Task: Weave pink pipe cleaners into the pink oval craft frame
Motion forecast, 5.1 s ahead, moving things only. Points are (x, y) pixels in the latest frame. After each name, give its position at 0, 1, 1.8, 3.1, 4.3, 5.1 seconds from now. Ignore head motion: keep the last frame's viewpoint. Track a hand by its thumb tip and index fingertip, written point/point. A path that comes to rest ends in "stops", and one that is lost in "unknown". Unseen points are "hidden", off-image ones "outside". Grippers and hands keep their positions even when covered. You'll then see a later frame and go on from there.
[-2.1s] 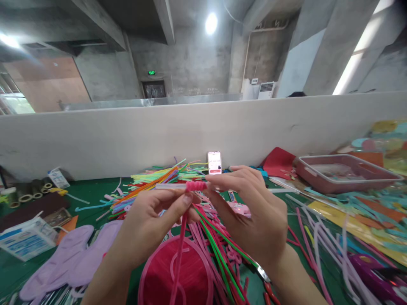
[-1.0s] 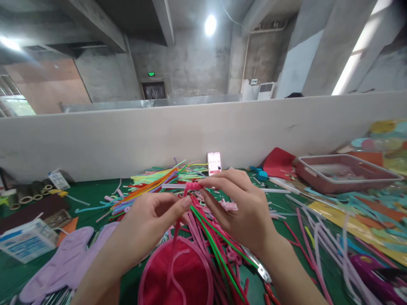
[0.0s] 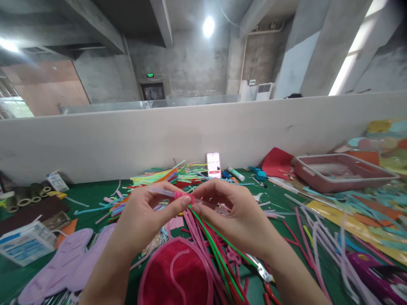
pink pipe cleaner: (183, 197) (185, 189) (183, 185) (188, 193) (185, 214) (189, 197)
translucent white rod: (210, 203) (202, 202) (203, 197) (208, 204) (217, 213) (221, 201)
left hand: (194, 201)/(189, 204) (191, 187)/(190, 192) (191, 184)/(189, 187) (192, 199)/(192, 187) (174, 212)/(176, 218) (187, 197)/(192, 209)
right hand: (193, 204)/(191, 202) (189, 193)/(187, 195) (193, 189)/(188, 193) (191, 195)/(189, 201) (192, 214)/(191, 218) (196, 197)/(194, 200)

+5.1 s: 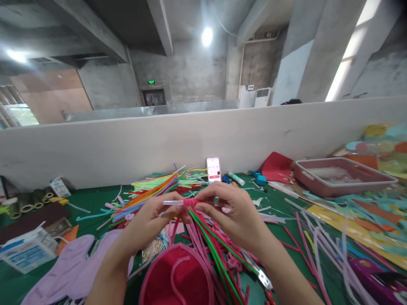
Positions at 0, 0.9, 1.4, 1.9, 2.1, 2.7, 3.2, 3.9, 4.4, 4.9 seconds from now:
pink pipe cleaner: (189, 203) (189, 212) (192, 220) (188, 219) (188, 216) (177, 217) (147, 212) (178, 237) (205, 234) (211, 239)
translucent white rod: (219, 208) (226, 219) (233, 224) (231, 221) (228, 221) (218, 223) (243, 213) hidden hidden (265, 291)
left hand: (187, 204)/(192, 215) (189, 218)/(187, 203) (191, 225)/(190, 220) (189, 223)/(188, 225) (189, 223)/(189, 208) (189, 221)/(189, 214) (165, 211)/(162, 204) (177, 209)/(173, 206) (197, 213)/(197, 211) (212, 246)/(205, 219)
right hand: (195, 204)/(194, 206) (200, 216)/(194, 214) (207, 220)/(202, 224) (202, 216)/(197, 221) (199, 217)/(196, 218) (195, 221)/(188, 224) (228, 209)/(234, 225) (190, 270)/(175, 244) (210, 238)/(203, 236) (231, 223)/(226, 217)

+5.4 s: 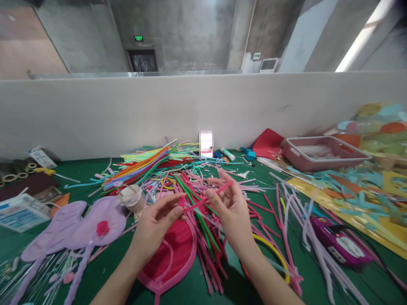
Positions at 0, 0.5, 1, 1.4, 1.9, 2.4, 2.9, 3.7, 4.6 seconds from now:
pink pipe cleaner: (189, 207) (187, 211) (188, 209) (187, 212) (181, 211) (179, 214) (176, 222) (183, 233) (178, 227)
left hand: (183, 206)/(184, 195) (186, 212)/(189, 199) (188, 213)/(188, 205) (187, 210)/(189, 209) (177, 214)/(177, 210) (184, 218)/(183, 210) (180, 222)/(183, 219) (184, 224)/(185, 228) (177, 215)/(177, 218)
right hand: (210, 188)/(220, 171) (187, 212)/(180, 202) (190, 215)/(183, 202) (190, 214)/(181, 209) (188, 213)/(186, 207) (189, 215)/(185, 210) (191, 218)/(183, 218) (184, 215)/(190, 226) (188, 217)/(180, 214)

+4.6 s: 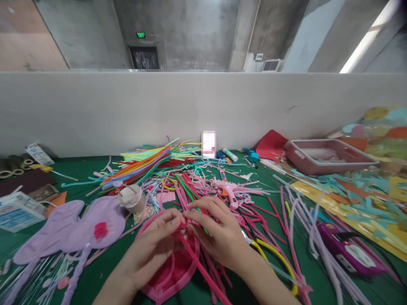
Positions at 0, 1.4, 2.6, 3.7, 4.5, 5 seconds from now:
pink pipe cleaner: (182, 232) (184, 219) (181, 223) (182, 225) (180, 260) (183, 219)
left hand: (181, 219)/(180, 222) (183, 210)/(182, 210) (182, 228)/(184, 216) (183, 228)/(184, 223) (177, 248)/(175, 257) (183, 213)/(182, 217)
right hand: (193, 222)/(185, 218) (194, 226)/(188, 206) (196, 221)/(183, 220) (192, 225)/(186, 225) (181, 260)/(181, 265) (190, 223)/(182, 220)

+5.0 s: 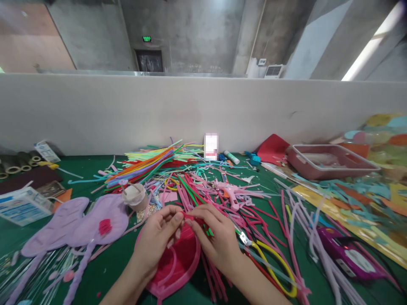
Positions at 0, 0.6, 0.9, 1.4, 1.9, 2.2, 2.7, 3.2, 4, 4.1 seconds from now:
pink pipe cleaner: (186, 217) (186, 217) (181, 219) (182, 212) (184, 213) (186, 218) (188, 222) (187, 218) (198, 220) (198, 220)
left hand: (187, 211)/(185, 216) (179, 212)/(178, 214) (174, 204)/(172, 206) (178, 211)/(172, 216) (180, 212)/(177, 213) (182, 216)/(179, 214) (185, 216)/(181, 220) (184, 213)/(180, 213) (197, 224)/(195, 222) (198, 225)/(196, 223)
right hand: (193, 221)/(186, 218) (195, 210)/(189, 207) (190, 235)/(178, 235) (196, 228)/(199, 230) (200, 227)/(202, 233) (191, 231)/(191, 237) (190, 234)/(188, 237) (191, 223)/(193, 221) (210, 195)/(211, 205) (211, 194)/(212, 205)

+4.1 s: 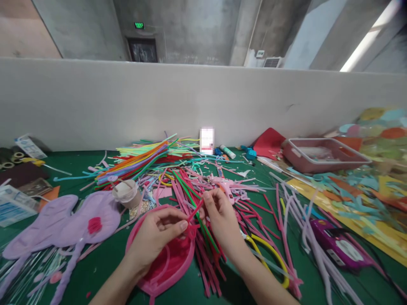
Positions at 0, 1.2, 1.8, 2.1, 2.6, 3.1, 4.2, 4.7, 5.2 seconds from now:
pink pipe cleaner: (191, 217) (186, 219) (190, 219) (187, 217) (171, 202) (178, 212) (178, 206) (180, 210) (181, 213)
left hand: (191, 222)/(189, 220) (184, 216)/(182, 218) (190, 221)/(182, 227) (186, 218)/(180, 224) (167, 208)/(164, 208) (180, 213)/(176, 214) (181, 213)/(178, 210) (181, 212)/(177, 218) (178, 212)/(175, 216)
right hand: (205, 190)/(206, 201) (182, 211)/(179, 213) (188, 203)/(189, 211) (190, 201)/(192, 209) (203, 205)/(186, 199) (179, 217)/(176, 215) (184, 211)/(179, 208) (187, 213)/(177, 215) (186, 200)/(179, 217)

